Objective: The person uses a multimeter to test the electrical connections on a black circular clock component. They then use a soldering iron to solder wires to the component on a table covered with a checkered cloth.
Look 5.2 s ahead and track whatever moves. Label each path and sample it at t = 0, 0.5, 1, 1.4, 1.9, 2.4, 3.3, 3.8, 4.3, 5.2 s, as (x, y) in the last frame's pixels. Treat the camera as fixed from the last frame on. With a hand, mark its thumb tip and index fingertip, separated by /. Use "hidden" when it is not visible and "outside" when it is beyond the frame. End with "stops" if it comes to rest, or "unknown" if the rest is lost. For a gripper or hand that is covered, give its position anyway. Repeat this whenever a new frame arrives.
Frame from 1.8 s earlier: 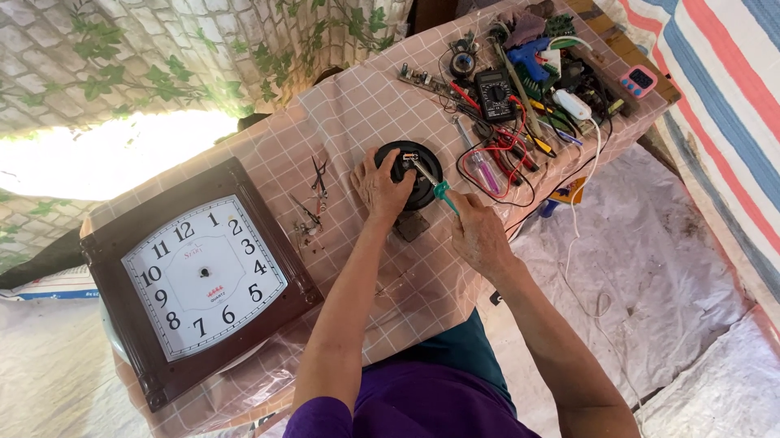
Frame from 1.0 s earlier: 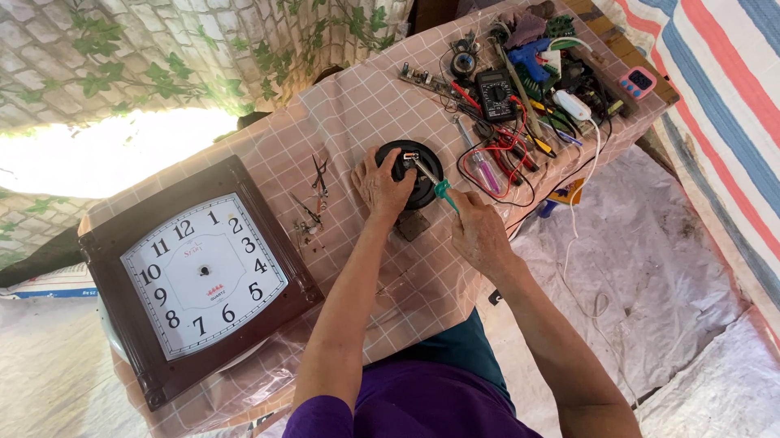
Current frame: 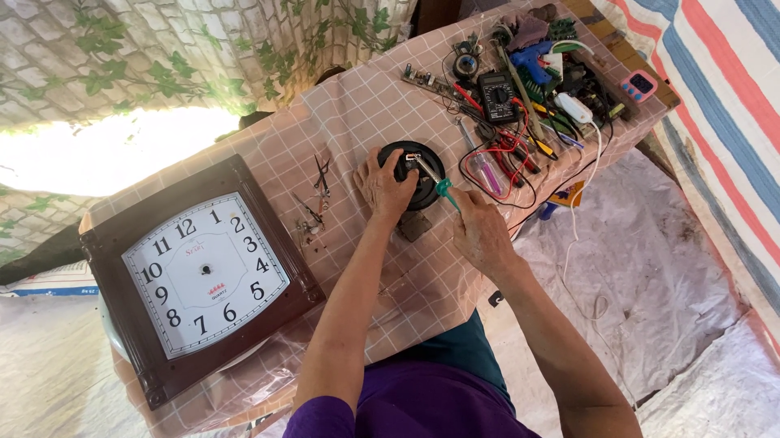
left hand: (411, 170)/(399, 150) (413, 170)/(400, 151) (410, 169)/(399, 149) (410, 169)/(399, 149) (412, 169)/(400, 148) (394, 173)/(377, 150) (419, 200)/(381, 166) stops

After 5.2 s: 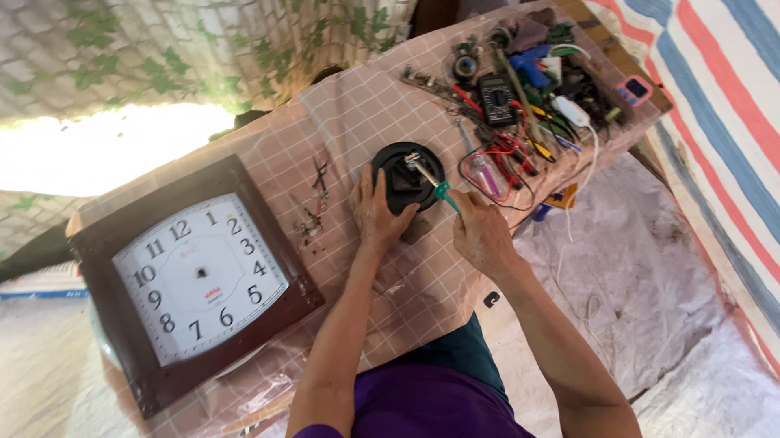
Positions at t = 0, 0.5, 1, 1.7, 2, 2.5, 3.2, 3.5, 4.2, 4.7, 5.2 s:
green-handled soldering iron: (441, 192) (514, 145) (543, 98) (531, 93) stops
right hand: (460, 222)/(446, 196) (518, 178)/(519, 148) (542, 123)/(548, 101) (572, 111)/(580, 103) (576, 112)/(588, 107) (514, 123)/(530, 104) (502, 111)/(517, 85) (496, 110)/(514, 83) (442, 170)/(436, 138) (432, 186)/(415, 155) (420, 192)/(417, 161)

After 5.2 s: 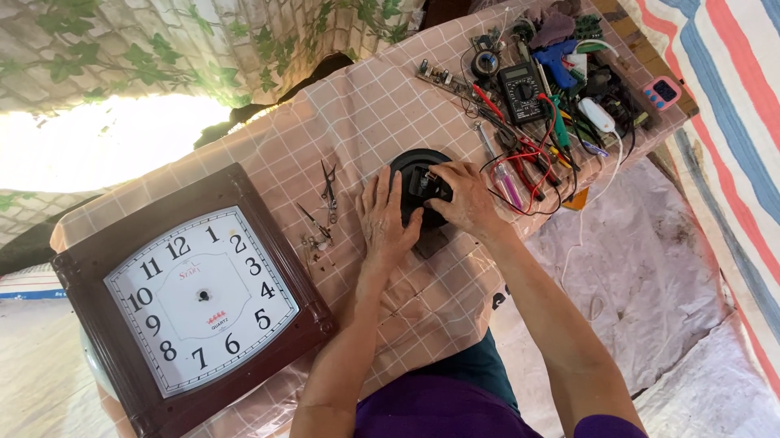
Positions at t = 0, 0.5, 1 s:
left hand: (421, 207)/(398, 172) (417, 200)/(411, 177) (419, 200)/(423, 186)
right hand: (432, 201)/(429, 168) (431, 187)/(427, 163) (443, 179)/(435, 163)

